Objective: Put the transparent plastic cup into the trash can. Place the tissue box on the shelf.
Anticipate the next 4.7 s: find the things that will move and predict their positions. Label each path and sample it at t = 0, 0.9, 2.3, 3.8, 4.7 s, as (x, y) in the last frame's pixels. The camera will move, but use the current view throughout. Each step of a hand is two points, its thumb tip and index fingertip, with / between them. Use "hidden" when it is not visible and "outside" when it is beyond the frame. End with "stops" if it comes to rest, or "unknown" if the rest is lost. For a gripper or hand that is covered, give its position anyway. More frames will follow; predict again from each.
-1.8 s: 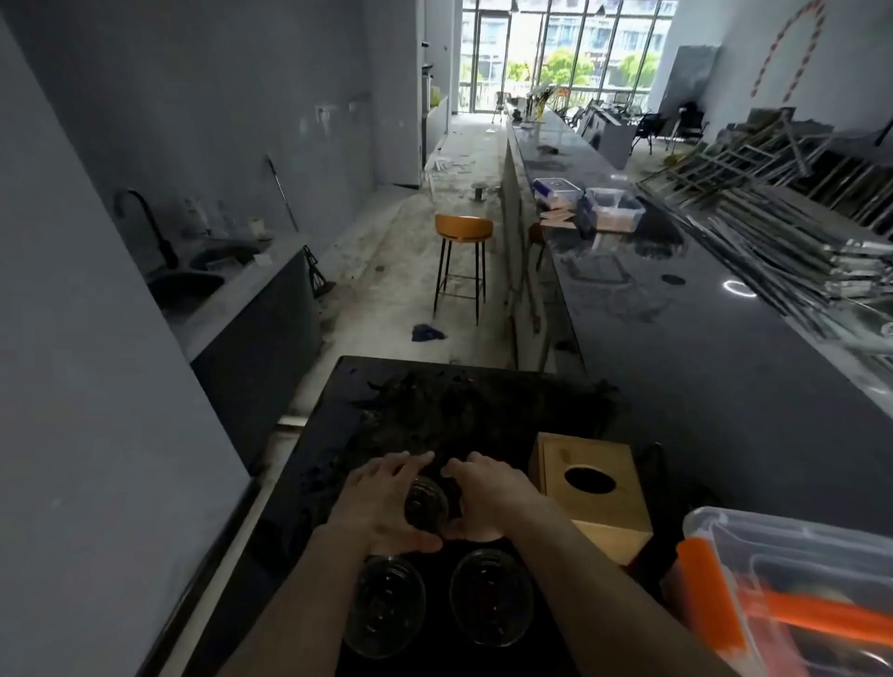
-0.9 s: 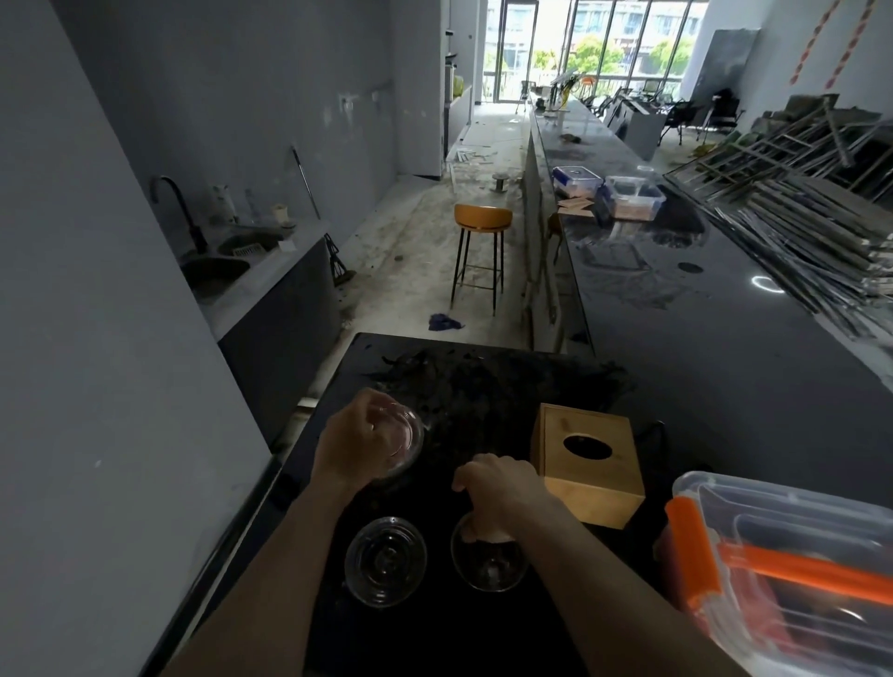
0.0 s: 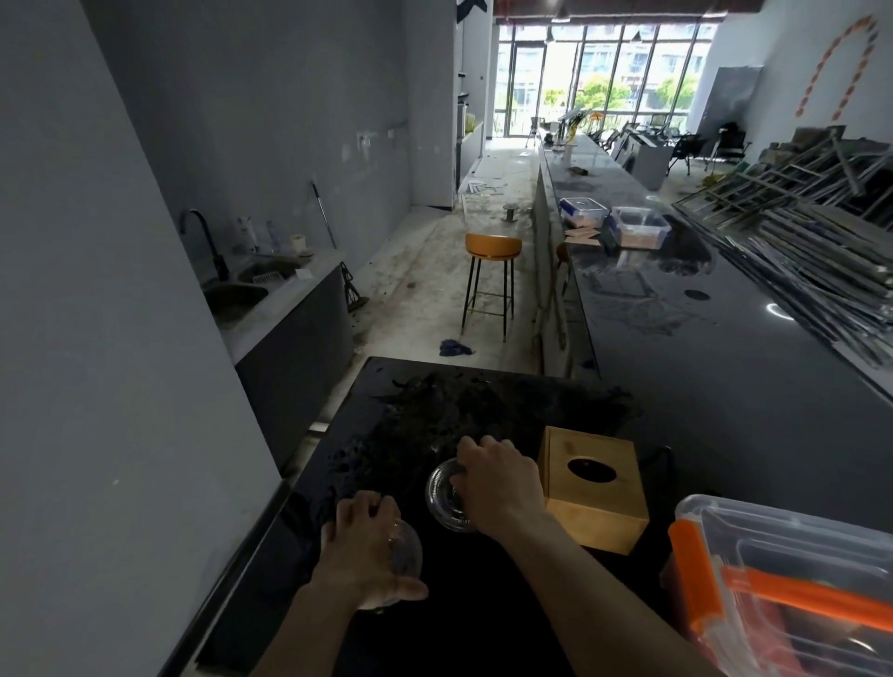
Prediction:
transparent plastic cup: (389, 556) (385, 448) outside outside hidden
transparent plastic cup: (389, 569) (395, 460) outside outside hidden
transparent plastic cup: (453, 496) (399, 477) outside outside hidden
left hand: (428, 592)/(400, 520) (400, 445)/(399, 433) outside outside outside/(34, 673)
right hand: (457, 470)/(461, 447) (410, 423)/(416, 426) outside outside outside/(73, 669)

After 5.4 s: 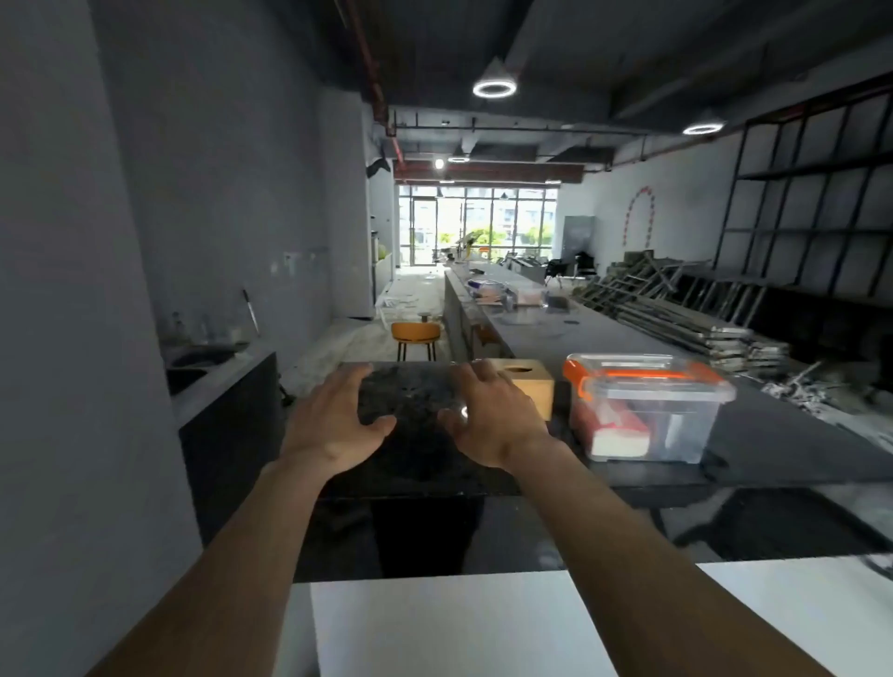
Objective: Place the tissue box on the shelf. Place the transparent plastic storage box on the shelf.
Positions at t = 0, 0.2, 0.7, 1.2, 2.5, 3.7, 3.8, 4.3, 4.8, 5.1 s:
wooden tissue box: (522, 385) (522, 385) (522, 385) (502, 404) hidden hidden hidden hidden hidden hidden
left hand: (396, 415)/(371, 363) (465, 385)/(435, 353) (490, 363)/(468, 369) (487, 375)/(482, 382) unknown
right hand: (440, 412)/(452, 368) (511, 391)/(530, 363) (522, 390)/(569, 375) (530, 374)/(538, 387) unknown

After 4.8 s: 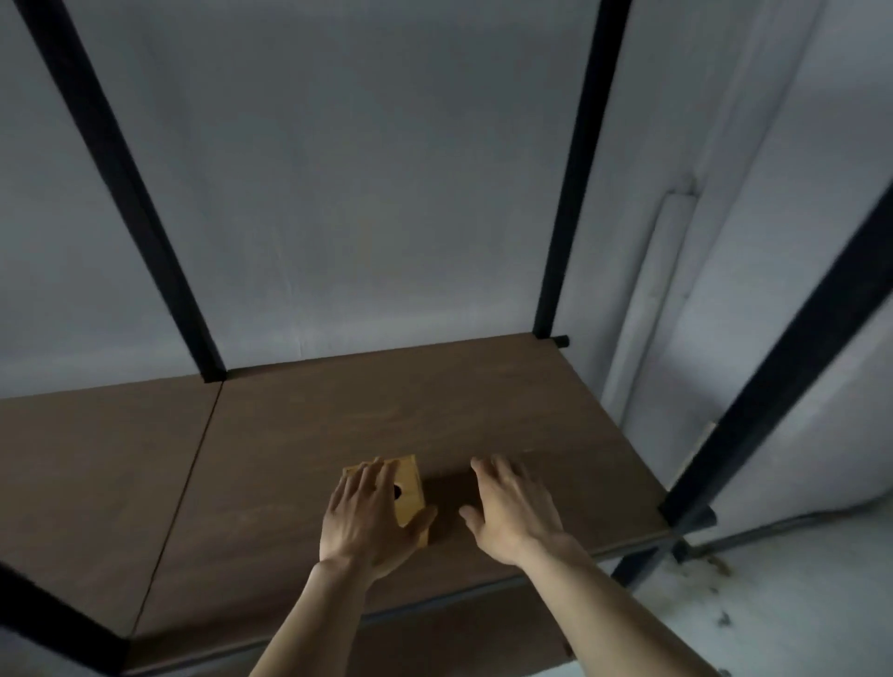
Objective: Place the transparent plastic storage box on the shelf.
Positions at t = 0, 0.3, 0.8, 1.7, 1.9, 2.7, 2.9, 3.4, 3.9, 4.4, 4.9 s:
transparent storage box with orange handle: hidden hidden hidden hidden hidden hidden hidden hidden outside outside (726, 563)
left hand: (436, 502)/(399, 453) (642, 538)/(593, 447) unknown
right hand: (463, 502)/(476, 457) (666, 533)/(680, 471) unknown

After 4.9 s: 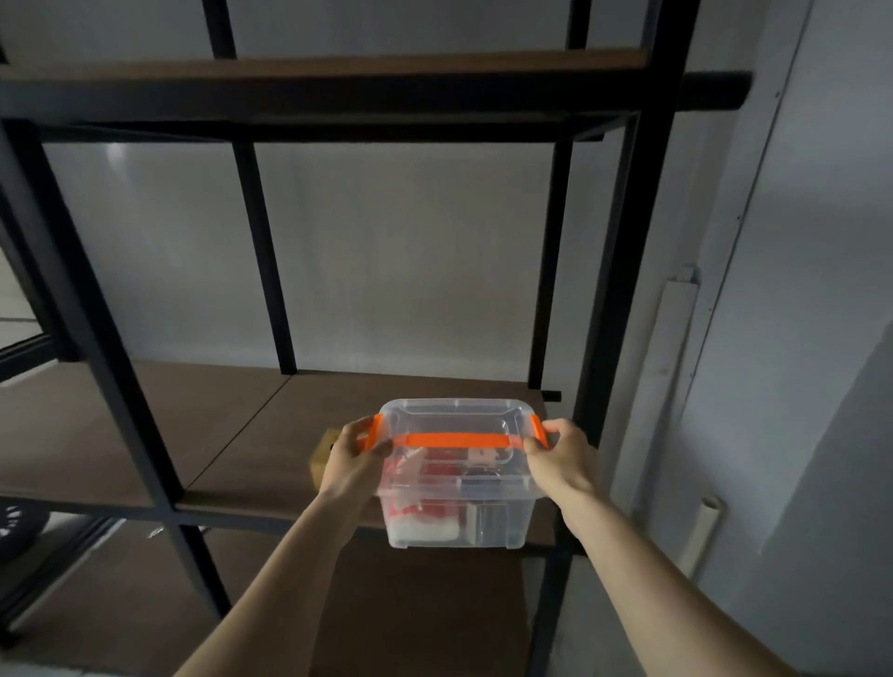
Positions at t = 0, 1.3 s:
transparent storage box with orange handle: (458, 470) (426, 435)
right hand: (523, 433)/(535, 428) (462, 442)/(475, 431)

